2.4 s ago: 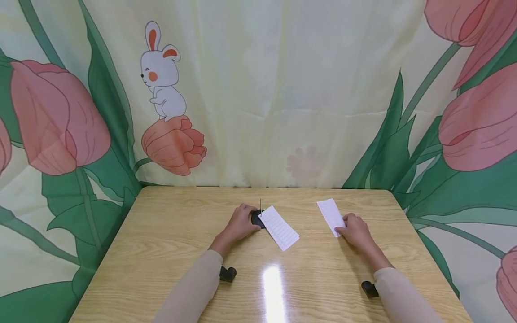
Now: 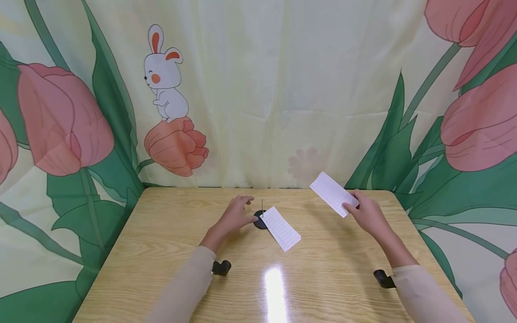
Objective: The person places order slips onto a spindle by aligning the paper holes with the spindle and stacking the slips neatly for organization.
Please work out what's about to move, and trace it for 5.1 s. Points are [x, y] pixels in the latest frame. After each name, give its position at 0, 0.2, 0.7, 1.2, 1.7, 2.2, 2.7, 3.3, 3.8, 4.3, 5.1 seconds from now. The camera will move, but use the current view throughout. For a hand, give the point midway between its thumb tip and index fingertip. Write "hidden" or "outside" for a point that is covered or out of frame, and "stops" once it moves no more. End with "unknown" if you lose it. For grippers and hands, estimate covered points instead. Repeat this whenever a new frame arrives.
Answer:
white paper order slip: [334, 194] [330, 189] [317, 181] [299, 180] [289, 186] [288, 194] [286, 199] [286, 202] [285, 204] [285, 205] [284, 208]
left hand: [258, 208] [256, 202] [259, 188] [265, 176] [268, 177] [267, 183] [266, 190] [265, 194] [265, 196] stops
right hand: [349, 201] [346, 195] [333, 187] [315, 186] [304, 194] [301, 201] [299, 205] [299, 208] [299, 209] [298, 211] [297, 215]

